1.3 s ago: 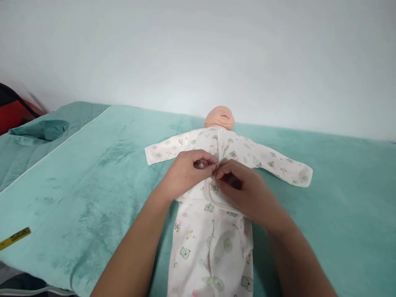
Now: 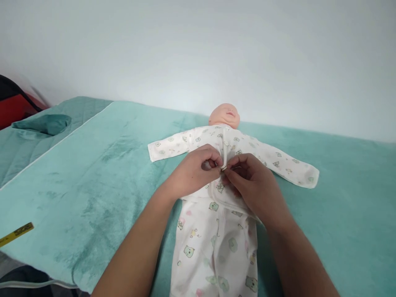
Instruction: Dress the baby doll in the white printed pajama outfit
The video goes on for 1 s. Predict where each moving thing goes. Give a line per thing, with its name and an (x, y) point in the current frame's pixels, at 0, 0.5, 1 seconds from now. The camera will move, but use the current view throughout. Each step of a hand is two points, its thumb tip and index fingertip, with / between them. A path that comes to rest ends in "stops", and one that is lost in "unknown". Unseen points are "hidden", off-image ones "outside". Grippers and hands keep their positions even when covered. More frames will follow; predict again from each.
left hand: (216, 170)/(221, 172) (214, 162)/(225, 164) (213, 162)/(229, 166)
right hand: (227, 170)/(228, 169) (231, 164)/(232, 170) (219, 204)/(234, 212)

